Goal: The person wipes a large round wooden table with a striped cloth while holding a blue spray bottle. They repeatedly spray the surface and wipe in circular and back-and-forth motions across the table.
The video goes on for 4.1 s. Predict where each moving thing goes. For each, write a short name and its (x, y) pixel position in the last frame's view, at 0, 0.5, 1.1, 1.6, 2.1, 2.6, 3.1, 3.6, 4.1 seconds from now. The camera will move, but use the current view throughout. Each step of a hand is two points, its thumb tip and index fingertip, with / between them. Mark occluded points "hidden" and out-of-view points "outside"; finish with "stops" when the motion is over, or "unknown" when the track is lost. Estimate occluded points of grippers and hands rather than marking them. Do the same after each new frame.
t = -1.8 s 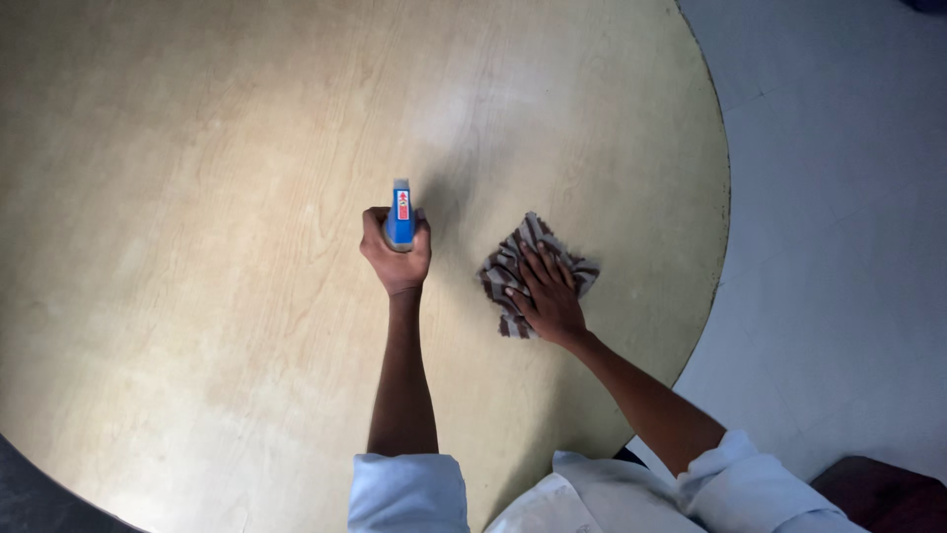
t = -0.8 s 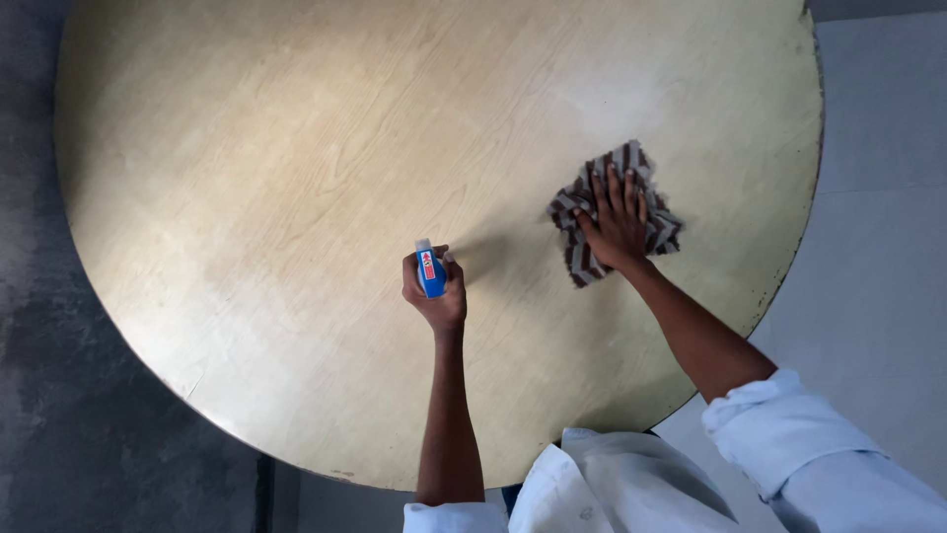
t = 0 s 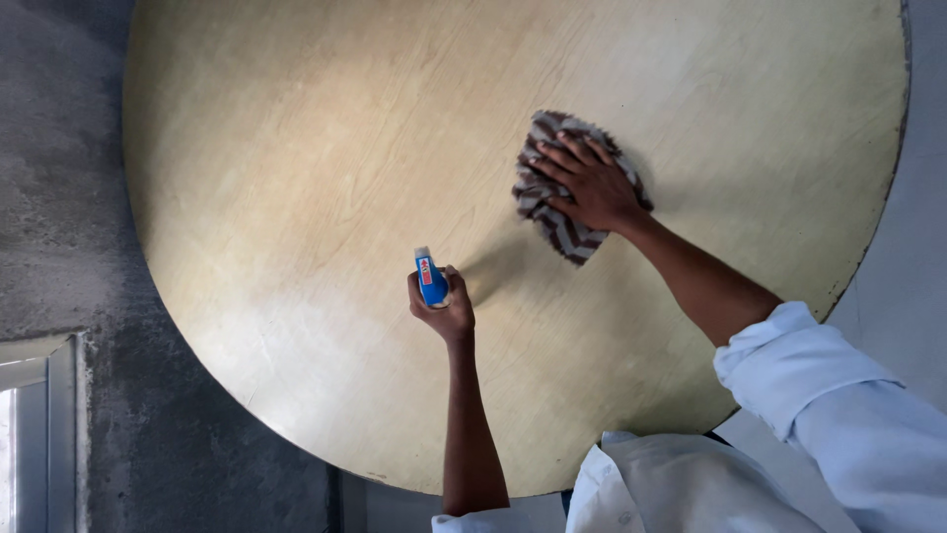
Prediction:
spray bottle with blue head: (432, 284) (432, 290) (533, 262) (596, 217) (619, 252) (622, 299) (626, 319) (602, 352) (606, 357)
brown and grey striped cloth: (577, 185) (684, 211) (683, 239) (675, 123) (678, 189) (644, 169) (674, 219) (684, 247) (670, 247)
left hand: (449, 268)/(442, 278) (449, 274)/(443, 285) (554, 254)/(535, 258) (613, 194)/(593, 200) (633, 231)/(612, 237) (632, 271)/(614, 275) (640, 292)/(617, 300) (616, 328)/(597, 336) (624, 332)/(602, 337)
right hand: (548, 201)/(535, 159) (650, 215)/(678, 177) (643, 249)/(676, 186) (633, 144)/(646, 69) (640, 228)/(637, 181) (612, 210)/(583, 163) (649, 265)/(638, 227) (674, 293)/(661, 258) (652, 287)/(631, 246)

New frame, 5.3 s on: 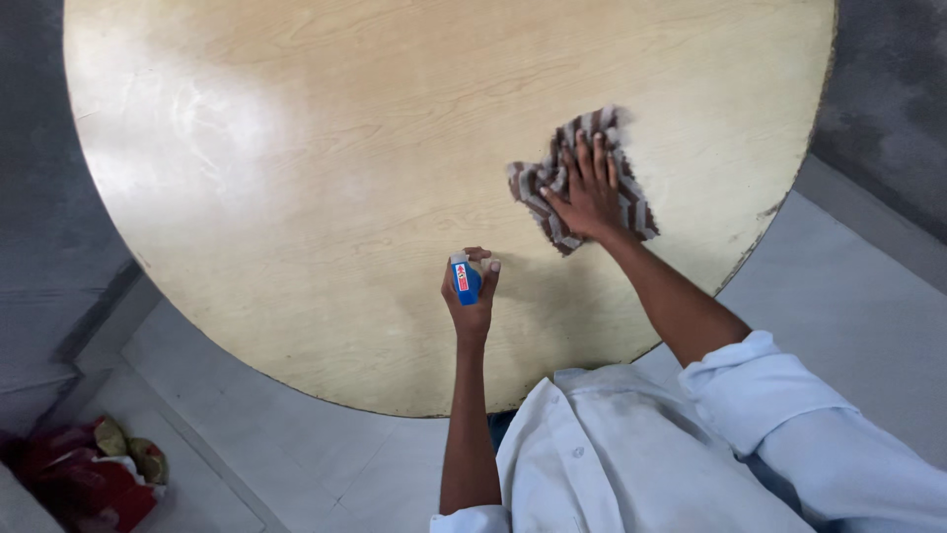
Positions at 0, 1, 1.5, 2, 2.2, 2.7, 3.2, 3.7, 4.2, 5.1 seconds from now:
spray bottle with blue head: (469, 280) (407, 301) (375, 299) (377, 283) (379, 280) (399, 258) (482, 252) (517, 239) (567, 210) (477, 262)
brown and grey striped cloth: (586, 181) (540, 253) (437, 217) (505, 243) (457, 244) (498, 196) (599, 213) (619, 148) (607, 179) (573, 180)
left hand: (496, 262)/(483, 256) (430, 275)/(417, 273) (399, 272)/(388, 269) (401, 263)/(387, 257) (403, 261)/(387, 254) (424, 244)/(410, 238) (508, 242)/(493, 232) (541, 220)/(527, 214) (586, 188)/(567, 188) (479, 231)/(476, 235)
right hand: (541, 190)/(564, 144) (516, 287)/(499, 243) (424, 239)/(391, 193) (503, 263)/(506, 226) (460, 273)/(446, 235) (502, 207)/(496, 161) (598, 218)/(629, 168) (590, 137)/(602, 81) (583, 202)/(556, 172) (547, 214)/(520, 184)

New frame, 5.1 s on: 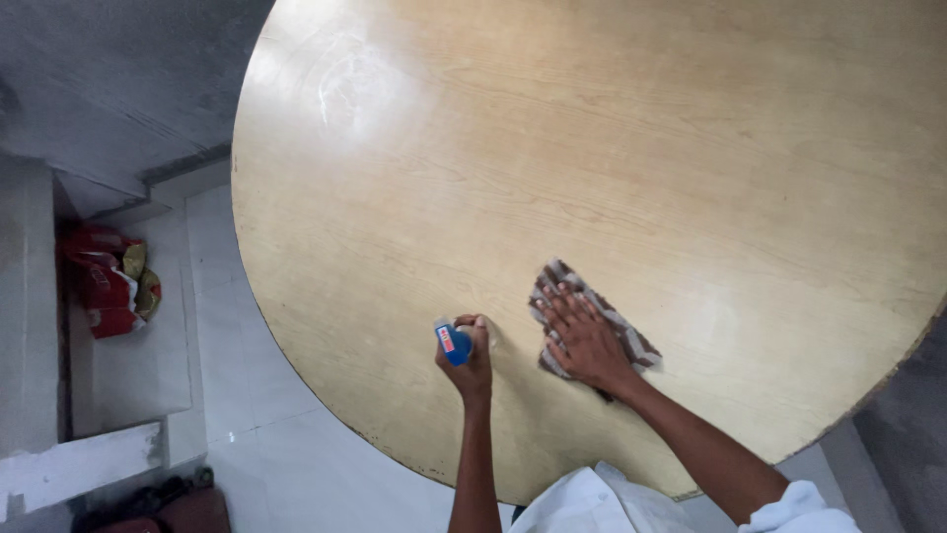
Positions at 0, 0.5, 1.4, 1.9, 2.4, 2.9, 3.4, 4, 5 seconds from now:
spray bottle with blue head: (460, 343) (398, 297) (417, 276) (555, 315) (670, 322) (627, 324) (619, 337) (611, 347) (556, 321)
brown and grey striped cloth: (586, 329) (463, 239) (553, 228) (697, 338) (757, 289) (784, 335) (765, 297) (768, 288) (639, 269)
left hand: (479, 320)/(475, 321) (413, 272)/(407, 277) (433, 258)/(429, 264) (580, 302)/(567, 310) (685, 322)/(661, 310) (658, 310)/(641, 318) (645, 319)/(632, 323) (637, 324)/(630, 326) (586, 309)/(561, 297)
right hand: (547, 341)/(542, 301) (429, 255)/(409, 229) (516, 234)/(516, 199) (657, 335)/(659, 296) (705, 284)/(702, 244) (739, 332)/(739, 292) (720, 292)/(716, 257) (718, 277)/(714, 242) (612, 260)/(591, 227)

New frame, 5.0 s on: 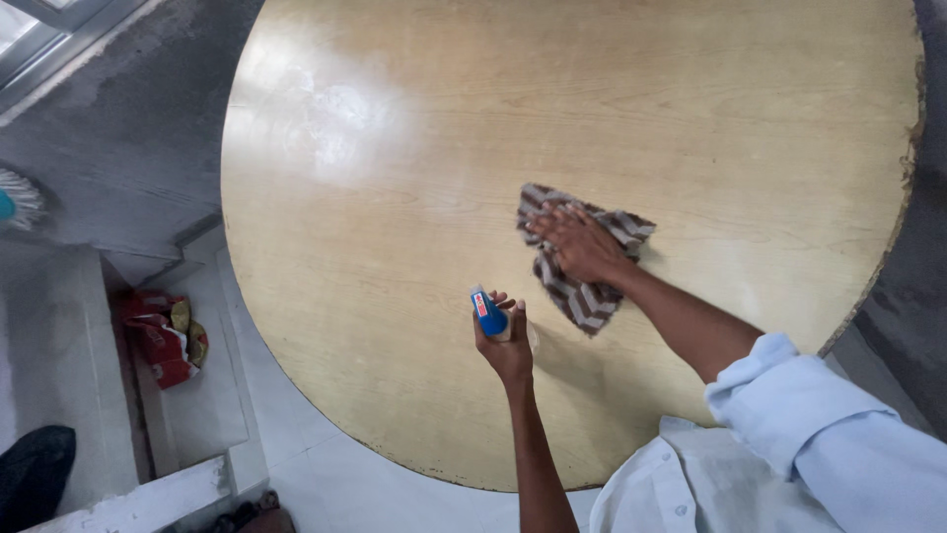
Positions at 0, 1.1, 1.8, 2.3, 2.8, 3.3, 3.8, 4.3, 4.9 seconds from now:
spray bottle with blue head: (496, 318) (491, 292) (501, 313) (632, 277) (656, 280) (650, 296) (636, 320) (549, 410) (499, 295)
brown and grey striped cloth: (582, 253) (521, 209) (677, 279) (721, 161) (768, 117) (704, 233) (701, 204) (662, 313) (626, 199)
left hand: (520, 303)/(498, 295) (509, 279)/(493, 288) (520, 295)/(512, 304) (654, 261)/(637, 272) (672, 259)/(658, 273) (664, 272)/(652, 286) (649, 307)/(638, 325) (560, 393)/(560, 408) (512, 282)/(505, 295)
right hand: (555, 250)/(529, 222) (488, 227)/(476, 194) (639, 293)/(636, 255) (682, 185)/(669, 149) (720, 138)/(721, 90) (692, 274)/(650, 253) (660, 222)/(649, 180) (641, 336)/(603, 315) (590, 212)/(578, 173)

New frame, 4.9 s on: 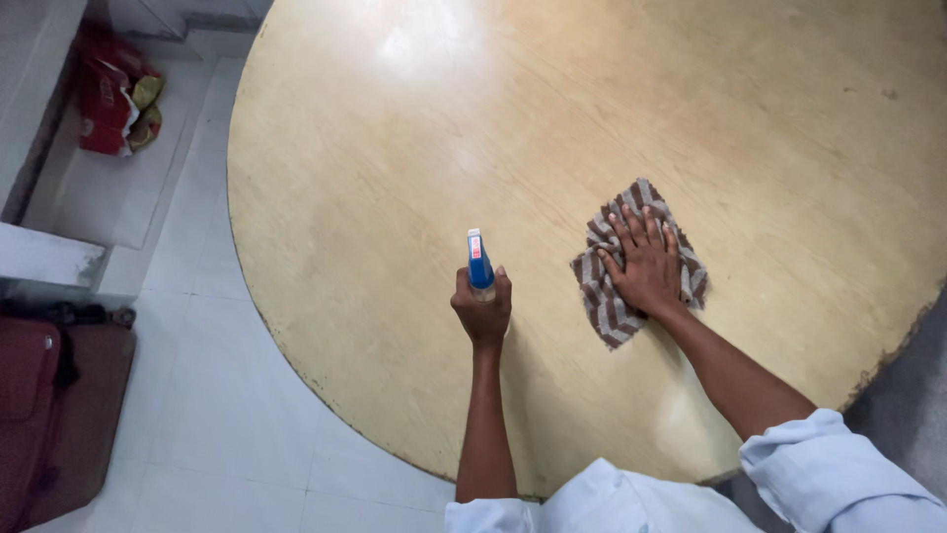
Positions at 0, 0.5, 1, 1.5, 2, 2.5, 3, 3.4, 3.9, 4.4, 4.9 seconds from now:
spray bottle with blue head: (481, 271) (490, 193) (482, 178) (482, 176) (487, 182) (489, 224) (473, 327) (421, 380) (404, 409) (398, 406) (383, 355)
brown and grey striped cloth: (638, 264) (580, 122) (493, 114) (549, 131) (467, 71) (510, 170) (561, 318) (542, 342) (560, 336) (549, 386) (487, 301)
left hand: (500, 268)/(485, 274) (507, 180)/(490, 180) (502, 156)/(488, 161) (503, 156)/(486, 161) (507, 155)/(483, 163) (507, 204)/(494, 207) (493, 320)/(479, 306) (424, 354)/(416, 352) (418, 389)/(411, 386) (412, 386)/(403, 373) (391, 328)/(376, 311)
right hand: (601, 254)/(614, 214) (544, 117)/(562, 77) (451, 126)/(450, 89) (520, 136)/(520, 95) (427, 77)/(429, 40) (492, 187)/(479, 147) (525, 343)/(517, 301) (532, 366)/(509, 330) (527, 345)/(516, 305) (530, 416)/(505, 380) (452, 321)/(441, 282)

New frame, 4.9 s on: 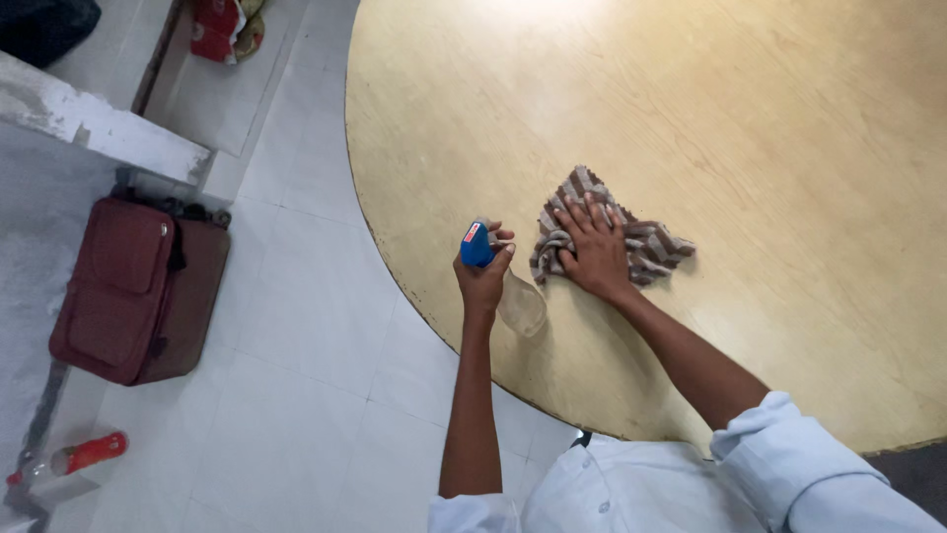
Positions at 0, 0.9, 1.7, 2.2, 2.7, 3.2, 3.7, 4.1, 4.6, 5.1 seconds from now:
spray bottle with blue head: (497, 272) (506, 224) (435, 193) (464, 145) (474, 158) (469, 148) (466, 147) (441, 149) (378, 104) (410, 77)
brown and grey striped cloth: (604, 237) (606, 275) (504, 251) (639, 195) (631, 163) (500, 170) (612, 170) (517, 218) (478, 228) (555, 175)
left hand: (509, 247)/(496, 228) (532, 210)/(512, 223) (458, 178)/(451, 172) (491, 138)/(478, 130) (509, 149)/(496, 134) (495, 143)/(485, 133) (493, 142)/(483, 129) (468, 147)/(461, 134) (403, 90)/(401, 81) (436, 74)/(423, 71)
right hand: (562, 252)/(558, 210) (572, 284)/(582, 246) (462, 253)/(467, 220) (617, 180)/(645, 143) (598, 135)/(635, 110) (472, 171)/(467, 133) (587, 161)/(612, 132) (480, 209)/(505, 191) (453, 232)/(463, 194) (537, 161)/(572, 125)

